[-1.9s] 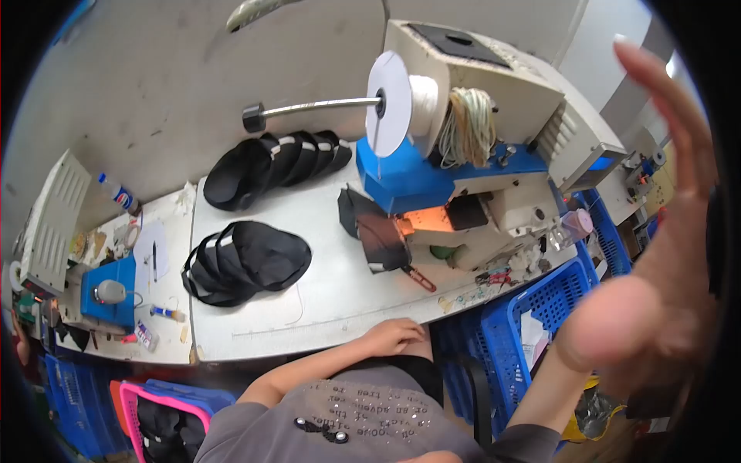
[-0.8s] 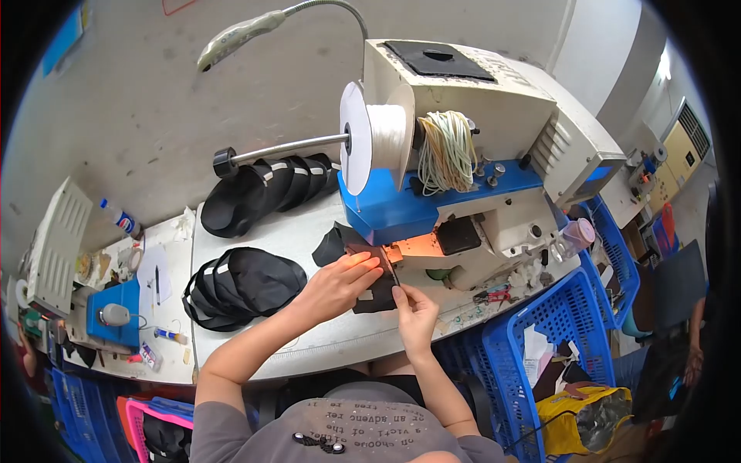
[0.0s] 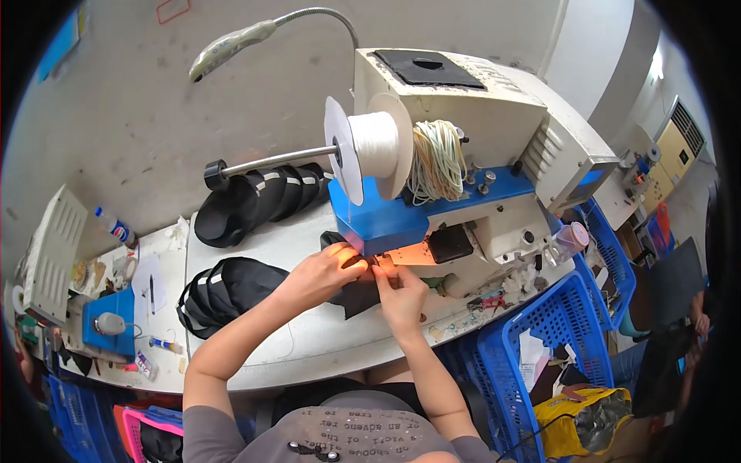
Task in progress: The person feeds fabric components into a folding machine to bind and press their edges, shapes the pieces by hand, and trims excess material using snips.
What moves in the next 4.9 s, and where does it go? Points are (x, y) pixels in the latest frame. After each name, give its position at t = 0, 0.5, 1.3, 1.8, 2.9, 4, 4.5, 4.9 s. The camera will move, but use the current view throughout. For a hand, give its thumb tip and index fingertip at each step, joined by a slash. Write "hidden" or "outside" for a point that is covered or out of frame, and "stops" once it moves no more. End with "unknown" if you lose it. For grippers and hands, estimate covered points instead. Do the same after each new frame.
black shoe upper with grey lining: (357, 289) (358, 300) (352, 297) (359, 306) (368, 306) (368, 313) (361, 314) (359, 308)
left hand: (343, 277)/(361, 267) (348, 293)/(366, 273) (351, 281)/(363, 265) (342, 292)/(364, 271) (348, 276)/(355, 260) (344, 292)/(362, 268) (348, 283)/(360, 262) (342, 278)/(358, 257)
right hand: (377, 271)/(383, 280) (384, 287)/(384, 291) (375, 266)/(380, 273) (385, 293)/(386, 292) (374, 267)/(383, 273) (387, 297)/(383, 299) (384, 289)/(381, 289) (383, 299)/(379, 293)

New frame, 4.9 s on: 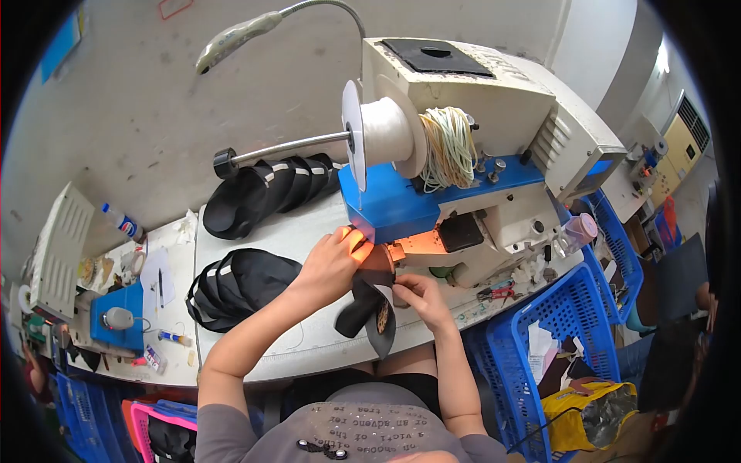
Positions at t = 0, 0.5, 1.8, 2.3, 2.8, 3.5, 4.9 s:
black shoe upper with grey lining: (370, 296) (371, 296) (374, 282) (368, 280) (329, 277) (345, 284) (335, 317)
red-handled thread snips: (428, 302) (428, 302) (428, 302) (428, 302) (428, 302) (412, 294) (378, 308)
left hand: (352, 267)/(369, 246) (356, 271)/(368, 253) (351, 243)/(357, 233) (339, 243)/(353, 234) (323, 227)/(334, 218) (344, 257)/(336, 226) (326, 323)/(311, 292)
right hand: (394, 289)/(390, 283) (393, 289)/(390, 278) (393, 268)/(392, 262) (393, 265)/(382, 249) (356, 291)/(352, 268) (420, 301)/(420, 293) (359, 311)/(352, 303)

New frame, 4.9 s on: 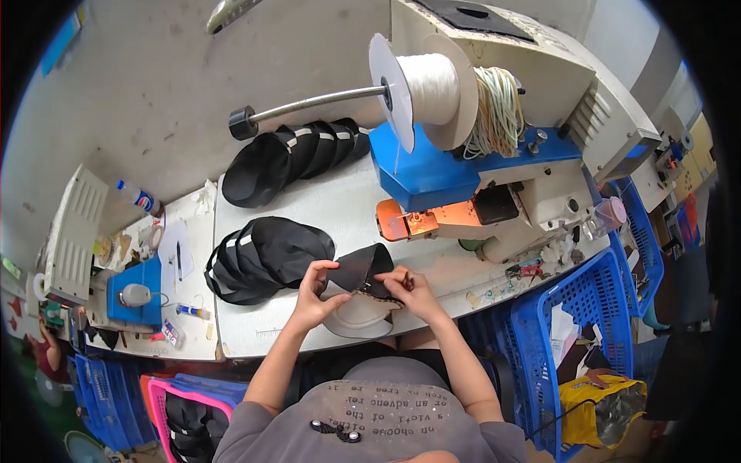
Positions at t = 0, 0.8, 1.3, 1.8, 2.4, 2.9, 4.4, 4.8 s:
black shoe upper with grey lining: (361, 289) (372, 304) (360, 308) (210, 165) (254, 177) (252, 174) stops
black shoe upper with grey lining: (296, 249) (296, 249) (296, 249) (296, 249) (296, 249) (296, 249) (342, 252) (357, 255)
red-handled thread snips: (406, 281) (411, 317) (395, 326) hidden hidden hidden (361, 258) (401, 282)
left hand: (351, 296)/(336, 262) (354, 327)/(353, 312) (336, 271)/(362, 280) (247, 159)/(237, 156) (285, 170)/(279, 155) (244, 193)/(232, 179) (300, 257)/(293, 236) (317, 256)/(323, 236)
right hand: (386, 284)/(379, 275) (411, 304)/(418, 305) (388, 318)/(398, 315) (405, 294)/(402, 300) (406, 287)/(402, 296) (397, 295)/(390, 288) (348, 252)/(353, 257) (399, 263)/(392, 263)

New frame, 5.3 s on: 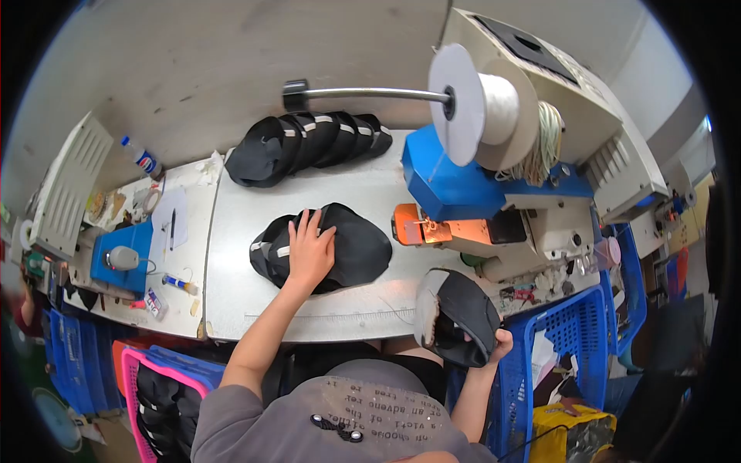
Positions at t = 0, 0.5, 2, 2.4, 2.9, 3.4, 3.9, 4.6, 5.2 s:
black shoe upper with grey lining: (456, 317) (383, 300) (395, 324) (397, 323) (398, 323) (394, 322) (381, 304) (383, 296) (374, 290)
red-handled thread snips: hidden hidden (445, 348) (447, 361) (449, 360) (451, 367) (437, 343) (421, 316) (418, 318)
left hand: (331, 239)/(332, 227) (301, 265)/(345, 263) (352, 350)/(403, 352) (366, 352)/(397, 319) (373, 345)/(387, 334) (367, 338)/(384, 334) (364, 305)/(367, 287) (368, 314)/(365, 293) (372, 305)/(364, 291)
right hand: (503, 336)/(481, 315) (459, 303)/(441, 307) (420, 358)/(419, 326) (432, 344)/(432, 339) (431, 349)/(432, 338) (423, 350)/(428, 341) (420, 293)/(427, 288) (400, 306)/(409, 306) (400, 312)/(404, 300)

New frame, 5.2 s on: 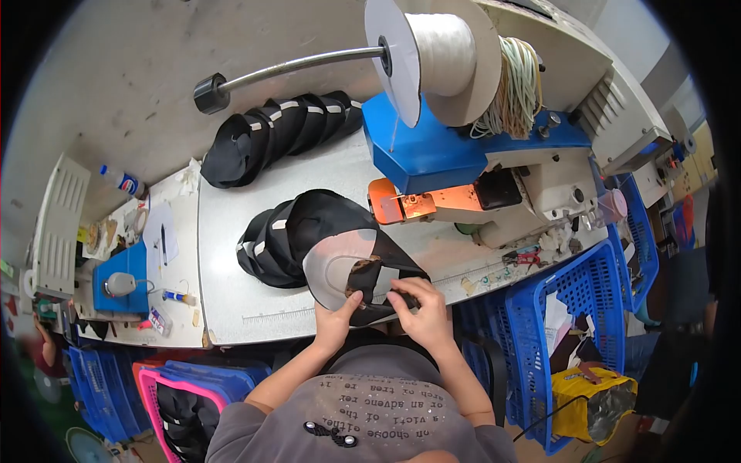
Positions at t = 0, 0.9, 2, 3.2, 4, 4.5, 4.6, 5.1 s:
black shoe upper with grey lining: (364, 275) (360, 267) (366, 263) (368, 253) (361, 248) (359, 263) (359, 262) (355, 251)
red-handled thread snips: (411, 301) (389, 294) (391, 283) (392, 284) (393, 291) (398, 300) (399, 297) (406, 293)
left hand: (361, 292)/(351, 278) (355, 279)/(346, 266) (359, 270)/(347, 257) (358, 263)/(352, 252) (346, 264)/(340, 241) (348, 277)/(344, 251) (348, 274)/(345, 250) (347, 271)/(348, 260)
right hand: (391, 296)/(394, 283) (368, 299)/(376, 281) (368, 283)/(372, 286) (379, 286)/(384, 278) (389, 293)/(380, 281) (380, 301)/(383, 295) (380, 299)/(383, 292) (388, 287)/(389, 280)

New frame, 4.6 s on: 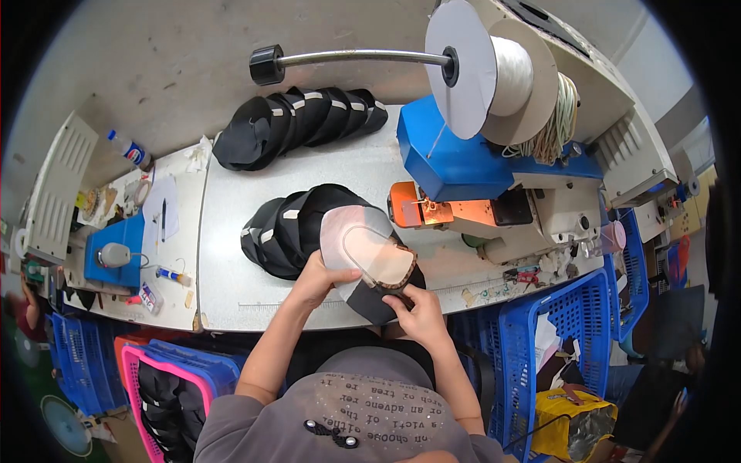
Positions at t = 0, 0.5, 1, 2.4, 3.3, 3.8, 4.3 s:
black shoe upper with grey lining: (370, 262) (368, 250) (373, 264) (392, 300) (377, 267) (380, 262) (383, 260)
red-handled thread snips: (406, 301) (414, 297) (421, 293) hidden (388, 305) (396, 299) (391, 300)
left hand: (358, 272)/(356, 248) (358, 269)/(359, 258) (363, 284)/(356, 264) (383, 311)/(379, 274) (374, 278)/(363, 263) (375, 269)/(363, 248) (376, 263)/(359, 242)
right hand: (387, 300)/(391, 295) (396, 290)/(397, 283) (396, 285)/(408, 294) (401, 298)/(420, 274) (374, 309)/(380, 298) (386, 302)/(386, 285) (391, 298)/(386, 288)

